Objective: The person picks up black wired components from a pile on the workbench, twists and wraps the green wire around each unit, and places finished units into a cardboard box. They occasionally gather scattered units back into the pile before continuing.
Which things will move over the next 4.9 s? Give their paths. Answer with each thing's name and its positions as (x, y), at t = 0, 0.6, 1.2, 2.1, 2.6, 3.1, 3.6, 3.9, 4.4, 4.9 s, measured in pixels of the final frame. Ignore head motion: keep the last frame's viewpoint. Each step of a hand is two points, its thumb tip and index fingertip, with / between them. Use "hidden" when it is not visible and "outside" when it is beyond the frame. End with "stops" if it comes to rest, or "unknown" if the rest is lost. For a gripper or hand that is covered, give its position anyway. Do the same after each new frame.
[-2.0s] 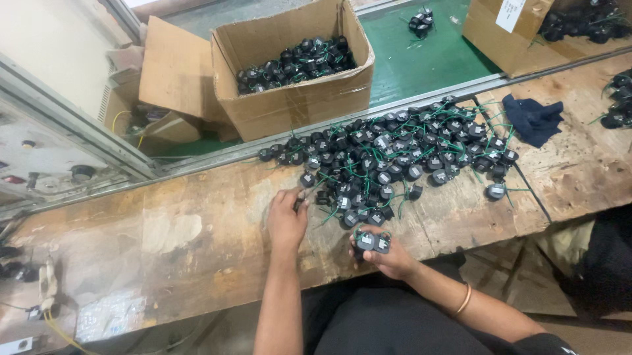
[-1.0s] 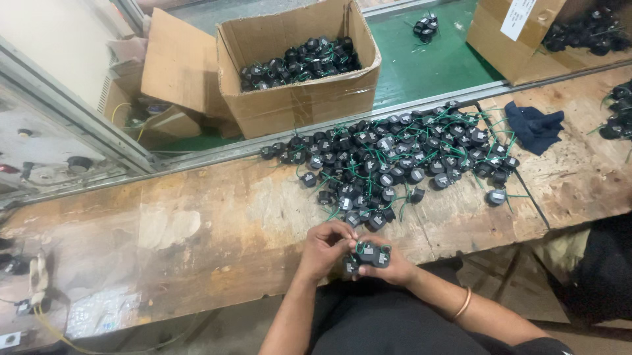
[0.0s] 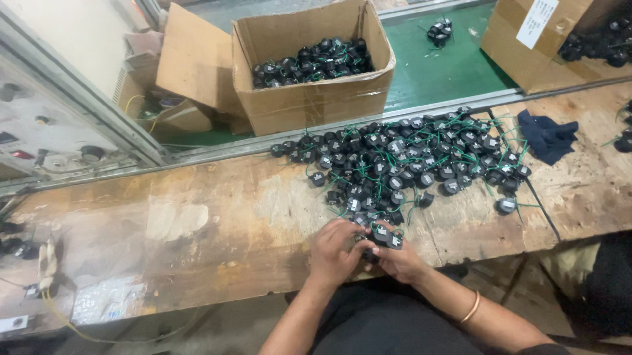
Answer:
bunch of black wired components: (381, 241) (357, 49) hidden hidden hidden hidden hidden hidden hidden hidden
black component with green wire: (317, 179) (321, 184) (320, 194) (362, 250) (365, 251) (366, 249) (371, 253) (367, 258) (368, 252) (368, 252)
black component with green wire: hidden hidden hidden hidden hidden (298, 197) (298, 197) (298, 197) (298, 197) (310, 210)
left hand: (366, 239)/(356, 227) (317, 186)/(315, 179) (318, 195)/(318, 188) (362, 237)/(351, 234) (303, 174)/(298, 160) (297, 206)/(280, 189) (366, 240)/(374, 233) (359, 263)/(356, 255) (299, 217)/(287, 206) (312, 222)/(312, 204)
right hand: (375, 249)/(370, 226) (351, 45)/(358, 22) (363, 255)/(361, 249) (353, 262)/(349, 249) (357, 261)/(352, 244) (354, 258)/(350, 242) (354, 261)/(351, 244) (361, 275)/(349, 246) (358, 271)/(346, 227) (361, 259)/(350, 249)

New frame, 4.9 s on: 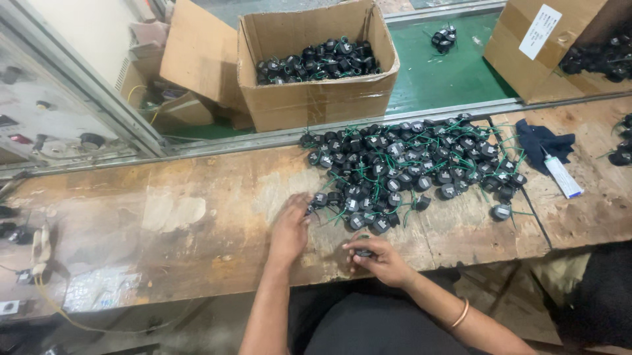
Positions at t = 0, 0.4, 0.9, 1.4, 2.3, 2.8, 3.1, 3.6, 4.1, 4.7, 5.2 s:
black component with green wire: (362, 252) (365, 245) (362, 246) (362, 243) (359, 258) (370, 258) (370, 256) (377, 256) (380, 247) hidden hidden
black component with green wire: (307, 208) (299, 222) (317, 231) (337, 240) hidden hidden hidden hidden hidden hidden hidden
black component with green wire: (320, 199) (320, 199) (320, 199) (320, 199) (320, 199) (320, 203) (334, 218) (362, 249) (361, 242) hidden hidden
left hand: (308, 220)/(309, 202) (300, 222)/(304, 211) (285, 229)/(285, 213) (331, 234)/(335, 233) (334, 235)/(323, 228) (323, 210)/(322, 195) (297, 236)/(302, 226) (350, 245)/(357, 238) (330, 225)/(323, 222) (337, 228)/(333, 202) (317, 216)/(324, 203)
right hand: (355, 259)/(344, 249) (355, 256)/(347, 237) (351, 259)/(346, 231) (355, 260)/(351, 227) (347, 273)/(348, 258) (348, 273)/(352, 260) (348, 269)/(348, 254) (355, 266)/(356, 240) (356, 260)/(352, 241) (290, 81)/(287, 59) (363, 266)/(348, 247)

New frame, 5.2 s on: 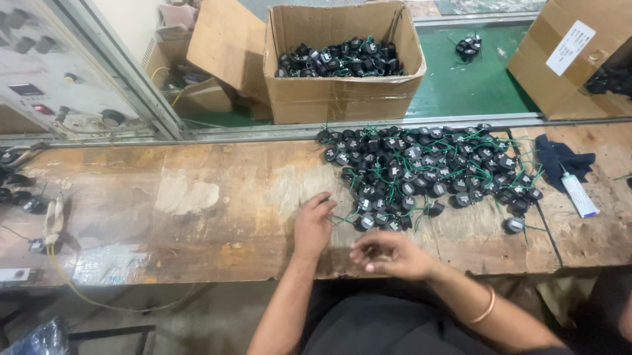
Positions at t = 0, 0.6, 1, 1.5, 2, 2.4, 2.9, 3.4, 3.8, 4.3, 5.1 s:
bunch of black wired components: hidden (376, 257) (365, 250) (374, 258) (375, 255) (381, 246) (377, 242) (372, 247) (370, 251) (375, 253) (375, 257)
left hand: (325, 214)/(333, 201) (376, 245)/(383, 236) (374, 254)/(364, 244) (354, 228)/(349, 207) (345, 216)/(335, 201) (343, 194)/(327, 173) (374, 227)/(378, 218) (364, 244)/(368, 233) (372, 243)/(364, 238) (346, 228)/(344, 212) (361, 251)/(368, 241)
right hand: (368, 267)/(354, 247) (362, 266)/(357, 245) (360, 265)/(359, 252) (362, 266)/(362, 249) (365, 263)/(362, 250) (371, 254)/(370, 234) (367, 250)/(366, 228) (365, 258)/(362, 235) (364, 261)/(363, 242) (365, 259)/(359, 238) (361, 266)/(364, 251)

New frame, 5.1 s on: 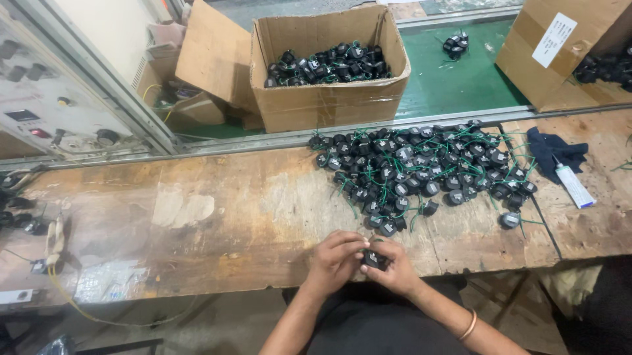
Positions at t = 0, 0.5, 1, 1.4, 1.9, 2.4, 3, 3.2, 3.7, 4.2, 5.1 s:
bunch of black wired components: (374, 259) (373, 257) (396, 260) (396, 250) (387, 252) (389, 254) (399, 246) (397, 243) (392, 225) (395, 234) (383, 49)
left hand: (360, 254)/(365, 244) (372, 242)/(362, 239) (352, 191)/(342, 173) (339, 204)/(339, 202) (362, 241)/(364, 240) (378, 241)/(366, 230) (332, 205)/(340, 200) (320, 197)/(324, 190) (386, 214)/(387, 210) (390, 228)/(377, 226) (330, 205)/(325, 199)
right hand: (362, 269)/(364, 253) (367, 263)/(369, 244) (374, 265)/(383, 257) (381, 256)/(377, 230) (371, 259)/(376, 239) (375, 262)/(380, 240) (397, 255)/(391, 235) (396, 251)/(388, 231) (391, 220)/(380, 204) (391, 235)/(386, 211) (369, 44)/(376, 28)

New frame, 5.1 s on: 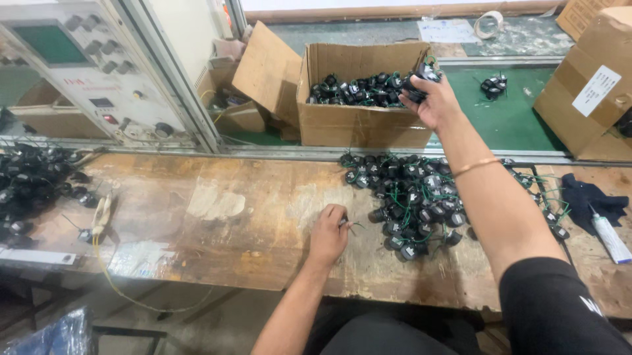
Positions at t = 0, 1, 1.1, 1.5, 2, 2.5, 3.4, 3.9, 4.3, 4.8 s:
pile of black wired components: (425, 197) (443, 199) (440, 197) (424, 194) (409, 191) (393, 196) (385, 203) stops
left hand: (350, 223)/(345, 216) (376, 258)/(368, 213) (376, 267)/(371, 215) (358, 251)/(333, 199) (367, 246)/(333, 199) (374, 246)/(346, 201) (385, 260)/(379, 241) (388, 282)/(393, 258) (401, 297)/(409, 280) (419, 294)/(448, 289)
right hand: (409, 76)/(417, 62) (414, 270)/(450, 217) (397, 265)/(425, 211) (350, 249)/(355, 196) (480, 154)/(500, 140) (411, 175)/(424, 158) (523, 220)/(545, 203) (440, 211)/(460, 192) (451, 206)/(476, 191) (448, 166)/(444, 158)

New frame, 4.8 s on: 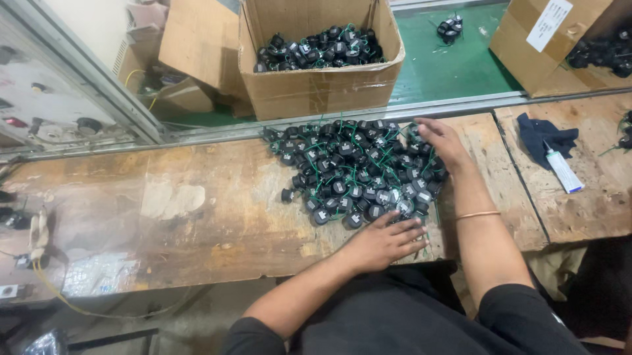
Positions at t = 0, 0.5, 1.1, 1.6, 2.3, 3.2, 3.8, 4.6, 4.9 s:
black component with green wire: hidden hidden (366, 226) (384, 236) (370, 245) (371, 256) (372, 254) (375, 250) (371, 248)
black component with green wire: hidden hidden hidden hidden hidden hidden hidden (276, 227) (332, 240)
left hand: (398, 250)/(425, 240) (396, 240)/(406, 235) (360, 208)/(364, 207) (377, 220)/(383, 216) (371, 236)/(358, 234) (317, 218)/(308, 208) (328, 230)/(310, 204) (284, 225)/(275, 217) (339, 240)/(338, 236)
right hand: (413, 121)/(408, 112) (425, 136)/(427, 114) (373, 259)/(368, 225) (377, 249)/(363, 227) (369, 255)/(366, 234) (359, 263)/(356, 255) (361, 263)/(357, 254) (368, 264)/(359, 245) (365, 264)/(358, 217)

